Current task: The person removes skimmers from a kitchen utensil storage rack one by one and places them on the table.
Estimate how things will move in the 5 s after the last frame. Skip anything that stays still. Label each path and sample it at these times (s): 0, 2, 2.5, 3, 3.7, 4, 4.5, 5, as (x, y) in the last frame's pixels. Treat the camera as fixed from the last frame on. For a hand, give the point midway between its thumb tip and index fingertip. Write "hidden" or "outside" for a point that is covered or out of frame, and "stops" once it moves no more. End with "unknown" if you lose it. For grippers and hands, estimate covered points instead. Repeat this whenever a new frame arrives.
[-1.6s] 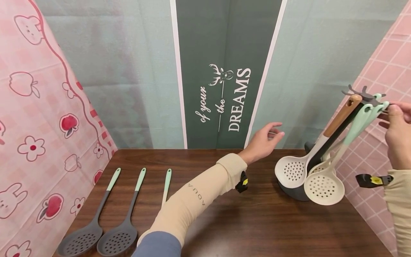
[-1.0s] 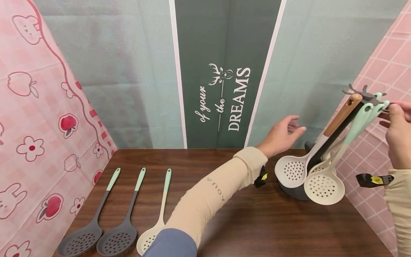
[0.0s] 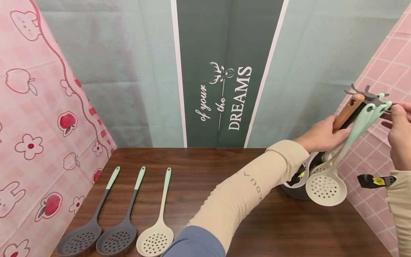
white skimmer with wooden handle: (318, 148) (320, 151) (320, 150) (319, 149) (317, 148) (313, 148) (292, 149) (272, 151)
left hand: (354, 125) (349, 126) (349, 124) (348, 123) (346, 120) (342, 119) (320, 118) (297, 118)

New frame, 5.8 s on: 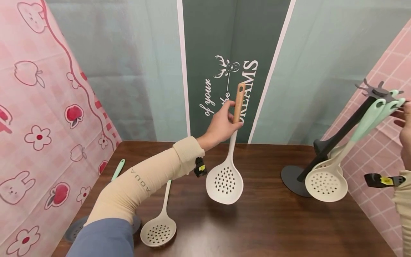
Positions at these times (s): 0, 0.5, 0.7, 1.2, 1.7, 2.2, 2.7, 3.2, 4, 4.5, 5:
white skimmer with wooden handle: (231, 149) (218, 157) (214, 163) (208, 181) (204, 190) (202, 192) stops
left hand: (245, 113) (227, 122) (223, 127) (216, 145) (213, 156) (210, 160) (209, 163) (208, 169) stops

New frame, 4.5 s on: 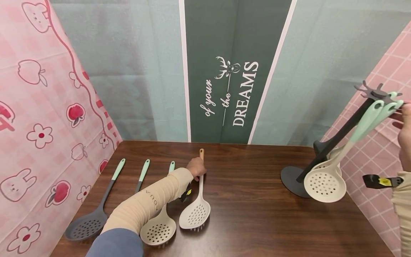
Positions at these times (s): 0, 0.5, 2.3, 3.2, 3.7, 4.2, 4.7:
cream skimmer with mint handle: (344, 151) (344, 151) (344, 151) (344, 151) (328, 146) stops
left hand: (206, 171) (207, 170) (237, 139) (309, 126) (345, 128) (353, 131) (353, 127)

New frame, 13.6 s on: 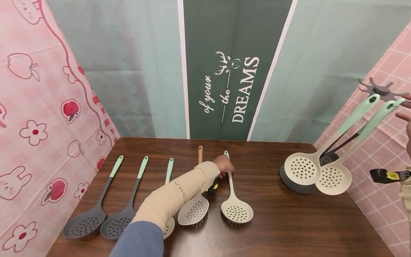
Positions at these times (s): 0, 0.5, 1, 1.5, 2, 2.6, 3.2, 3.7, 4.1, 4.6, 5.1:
dark gray rotating utensil rack: hidden (342, 144) (342, 145) (339, 142) (335, 139) (335, 139) (339, 138) stops

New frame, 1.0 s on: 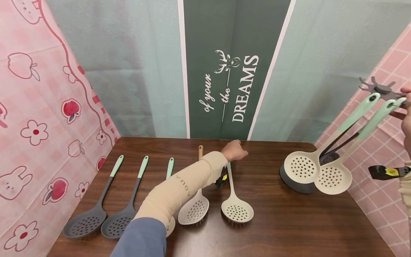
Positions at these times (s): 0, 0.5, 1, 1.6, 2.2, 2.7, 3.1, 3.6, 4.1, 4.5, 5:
dark gray rotating utensil rack: (342, 143) (340, 141) (336, 137) (336, 138) (339, 136) (342, 135) stops

